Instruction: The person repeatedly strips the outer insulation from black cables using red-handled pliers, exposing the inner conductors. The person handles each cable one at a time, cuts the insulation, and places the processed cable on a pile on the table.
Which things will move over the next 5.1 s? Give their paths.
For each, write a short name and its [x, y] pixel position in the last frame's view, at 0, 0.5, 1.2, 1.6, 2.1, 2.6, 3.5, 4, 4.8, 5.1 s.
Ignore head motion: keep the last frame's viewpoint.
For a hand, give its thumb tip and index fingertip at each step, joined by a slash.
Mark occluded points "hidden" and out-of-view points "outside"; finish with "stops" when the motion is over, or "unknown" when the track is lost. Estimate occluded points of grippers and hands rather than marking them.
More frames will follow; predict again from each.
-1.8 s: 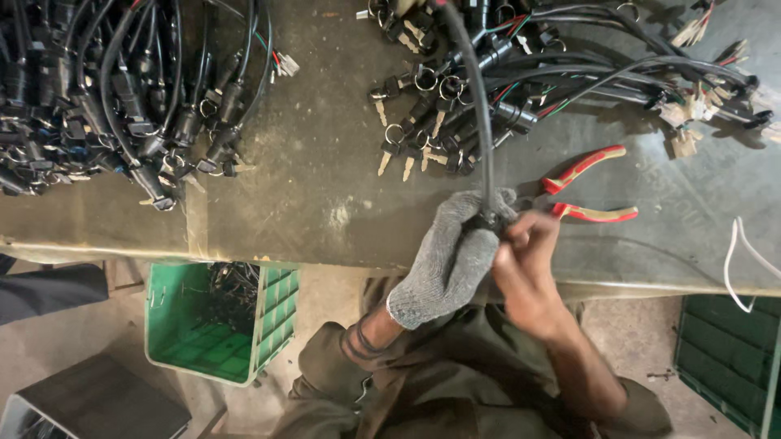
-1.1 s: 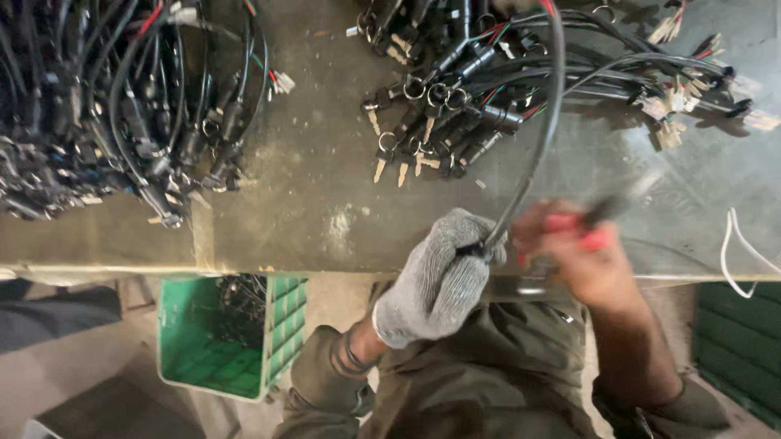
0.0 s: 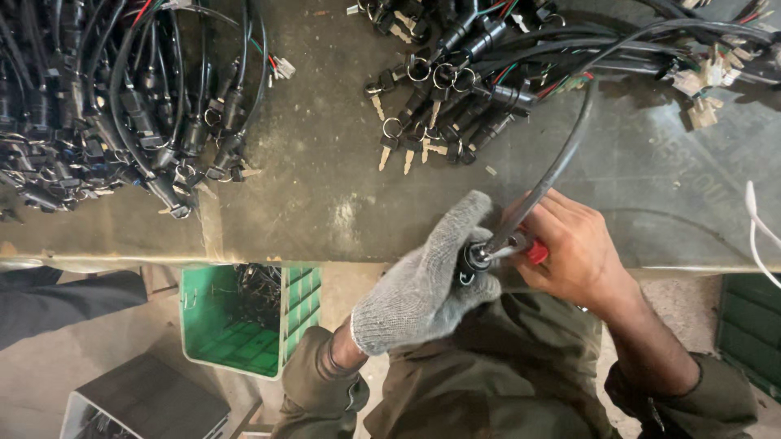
red-handled pliers: [525, 246] [523, 245] [520, 236] [569, 162] [586, 158] stops
black cable with key switch: [555, 168] [585, 167] [574, 163] [118, 58] [145, 54] stops
black cable with key switch: [616, 45] [616, 45] [616, 45] [616, 45] [574, 143] [644, 151] [505, 233] [642, 235] [399, 268] [396, 252]
left hand: [493, 291]/[476, 199] [486, 282]/[491, 208] [486, 251]/[473, 184] [214, 143]/[119, 107] [567, 207]/[537, 137] [540, 273]/[529, 242] [483, 232]/[500, 192] [520, 285]/[533, 253] [487, 249]/[478, 222] [501, 239]/[486, 220]
right hand: [520, 251]/[515, 220] [495, 240]/[519, 223] [510, 241]/[528, 221] [563, 130]/[576, 82] [612, 135]/[591, 126] [674, 129]/[581, 150] [525, 236]/[530, 204] [747, 173]/outside [506, 239]/[497, 205] [514, 227]/[508, 197]

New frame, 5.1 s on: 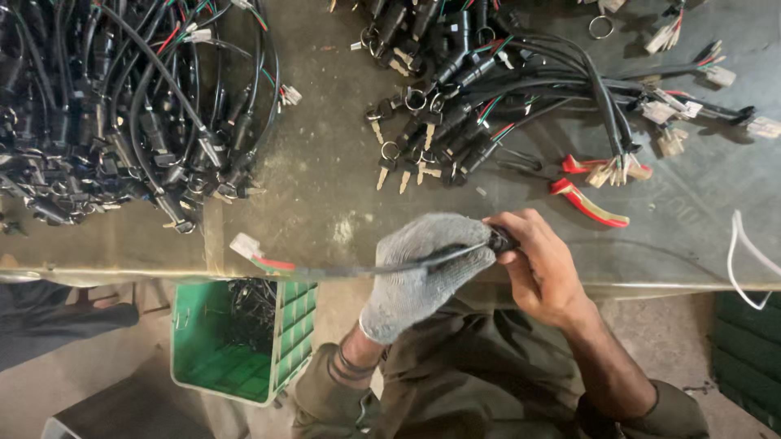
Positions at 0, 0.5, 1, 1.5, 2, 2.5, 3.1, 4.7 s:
red-handled pliers: [566, 178] [566, 178] [566, 178] [566, 178] [567, 181] [537, 254] [512, 251] [521, 210]
black cable with key switch: [390, 268] [387, 211] [436, 191] [446, 229] [453, 124] [571, 181] [515, 201] [237, 146]
left hand: [491, 257]/[476, 238] [475, 258]/[471, 207] [493, 272]/[510, 241] [490, 267]/[497, 263] [441, 245]/[445, 214] [466, 258]/[490, 230] [486, 289]/[464, 212] [291, 214]/[275, 181]
right hand: [504, 247]/[498, 218] [490, 254]/[491, 224] [502, 254]/[488, 255] [493, 274]/[471, 252] [535, 214]/[579, 158] [518, 256]/[511, 231] [493, 261]/[508, 238] [506, 222]/[533, 170]

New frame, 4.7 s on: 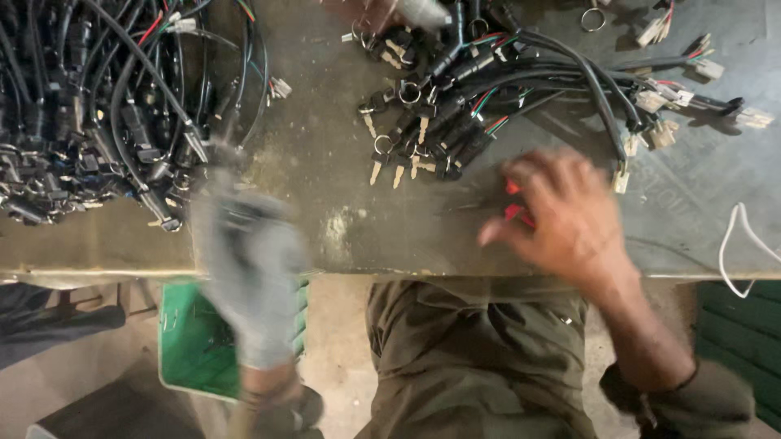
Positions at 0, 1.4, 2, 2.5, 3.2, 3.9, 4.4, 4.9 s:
black cable with key switch: [226, 140] [223, 65] stops
black cable with key switch: [586, 73] [553, 229] [469, 217] [399, 229] hidden hidden hidden hidden
black cable with key switch: hidden [569, 52] [569, 52] [569, 52] [552, 45] [528, 154] [540, 277] [468, 235]
left hand: [283, 211]/[265, 177] [482, 242]/[474, 169] [419, 215]/[442, 188] [291, 187]/[304, 152] [391, 216]/[392, 199] [502, 263]/[512, 232] [505, 293]/[523, 233] [383, 199]/[433, 175]
right hand: [499, 216]/[526, 163] [560, 270]/[561, 238] [471, 235]/[459, 224] [457, 261]/[462, 244] [553, 57]/[567, 35] [570, 162]/[555, 141] [520, 289]/[511, 267] [486, 244]/[472, 215]

